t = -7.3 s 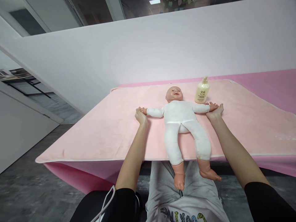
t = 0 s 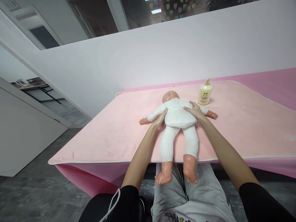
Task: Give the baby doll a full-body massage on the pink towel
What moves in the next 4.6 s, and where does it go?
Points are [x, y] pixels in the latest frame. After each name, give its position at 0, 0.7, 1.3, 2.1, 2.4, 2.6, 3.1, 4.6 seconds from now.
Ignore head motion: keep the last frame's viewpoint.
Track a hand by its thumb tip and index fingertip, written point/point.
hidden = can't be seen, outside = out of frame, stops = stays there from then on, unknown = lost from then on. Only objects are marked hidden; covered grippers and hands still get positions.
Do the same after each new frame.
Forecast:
right hand: [183, 109]/[188, 102] [186, 108]/[189, 103] [189, 110]/[189, 108] [186, 121]/[185, 120] [186, 122]/[185, 121] [188, 117]/[185, 118] [183, 115]/[182, 111] [182, 107]/[181, 108]

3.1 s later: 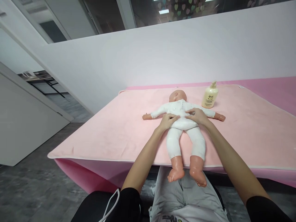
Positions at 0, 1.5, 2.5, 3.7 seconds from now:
left hand: [179, 115]/[180, 118] [177, 109]/[179, 105] [176, 108]/[176, 108] [170, 110]/[169, 113]
right hand: [186, 116]/[185, 112] [185, 108]/[184, 109] [185, 108]/[184, 107] [193, 109]/[191, 108]

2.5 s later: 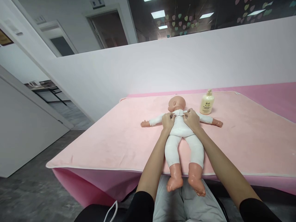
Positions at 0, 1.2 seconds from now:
left hand: [175, 115]/[175, 115] [169, 118]/[169, 120]
right hand: [184, 115]/[183, 115] [192, 116]/[190, 115]

